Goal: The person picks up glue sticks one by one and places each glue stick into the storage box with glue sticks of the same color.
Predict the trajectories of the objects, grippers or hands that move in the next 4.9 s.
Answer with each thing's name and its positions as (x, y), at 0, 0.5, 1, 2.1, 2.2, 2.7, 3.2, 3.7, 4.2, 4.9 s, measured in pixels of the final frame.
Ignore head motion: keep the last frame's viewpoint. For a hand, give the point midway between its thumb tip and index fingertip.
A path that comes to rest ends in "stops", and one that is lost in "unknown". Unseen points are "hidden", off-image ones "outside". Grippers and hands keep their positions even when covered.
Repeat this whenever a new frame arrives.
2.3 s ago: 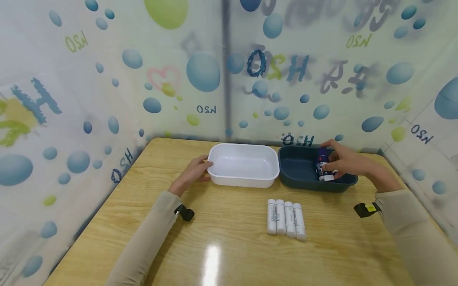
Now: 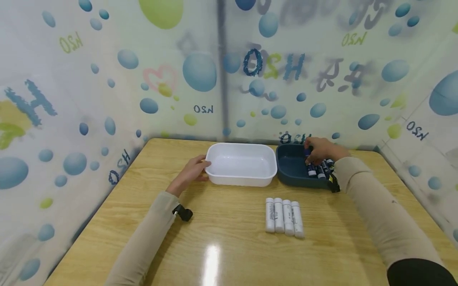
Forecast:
right hand: (302, 157) (305, 159) (305, 159) (303, 161) (304, 164) (299, 182) (293, 200) (291, 211) stops

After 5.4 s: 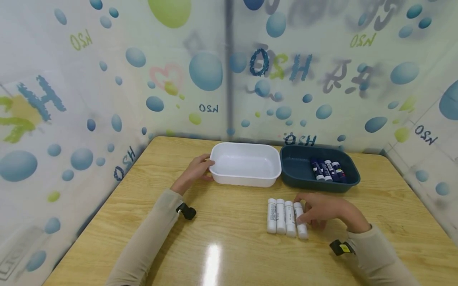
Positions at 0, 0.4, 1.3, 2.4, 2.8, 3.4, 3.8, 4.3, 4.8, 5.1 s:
white glue stick: (301, 220) (306, 218) (309, 209) (307, 186) (297, 171) (282, 151) (277, 145) (270, 145) (269, 155) (267, 160)
right hand: (291, 214) (295, 213) (298, 204) (296, 180) (287, 164) (274, 144) (269, 140) (263, 141) (262, 149) (260, 153)

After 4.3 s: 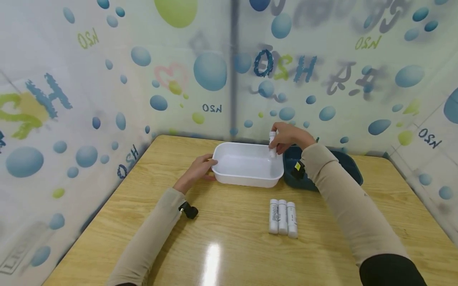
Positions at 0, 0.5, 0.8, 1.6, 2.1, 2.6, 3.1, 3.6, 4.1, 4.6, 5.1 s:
white glue stick: (273, 145) (271, 155) (269, 160) (269, 166) stops
right hand: (266, 141) (265, 150) (263, 154) (262, 160) (262, 160) (262, 163) (261, 161) (266, 154) (278, 168) (288, 188) (290, 200)

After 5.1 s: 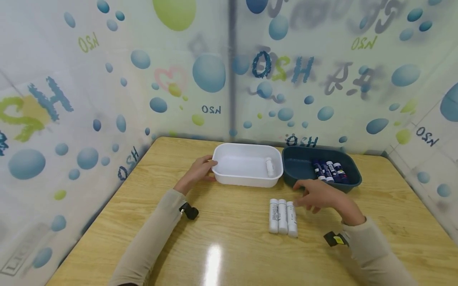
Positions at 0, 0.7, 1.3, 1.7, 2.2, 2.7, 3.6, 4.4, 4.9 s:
white glue stick: (292, 218) (292, 218) (292, 219) (292, 219) (293, 219) (295, 218) (301, 214) stops
right hand: (289, 199) (288, 202) (285, 204) (285, 206) (288, 208) (291, 208) (290, 204) (289, 209) (291, 208)

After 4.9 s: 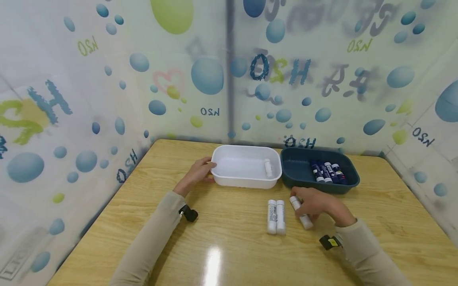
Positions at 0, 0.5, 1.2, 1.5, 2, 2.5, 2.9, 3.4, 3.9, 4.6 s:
white glue stick: (301, 213) (304, 206) (301, 198) (298, 192) (290, 175) (278, 162) (266, 152) (260, 156) (262, 165) (263, 167)
right hand: (290, 209) (292, 203) (291, 192) (288, 186) (280, 168) (269, 156) (259, 148) (252, 151) (255, 157) (257, 161)

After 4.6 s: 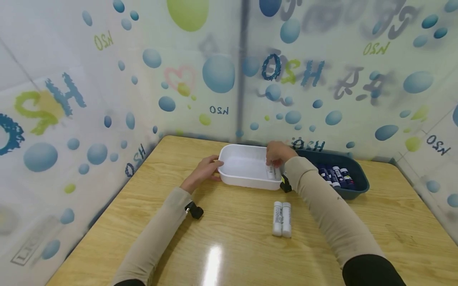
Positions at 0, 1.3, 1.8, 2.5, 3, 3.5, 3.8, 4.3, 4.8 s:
right hand: (265, 162) (262, 166) (262, 157) (270, 166) (281, 185) (290, 198) (288, 202) (286, 207) (280, 201)

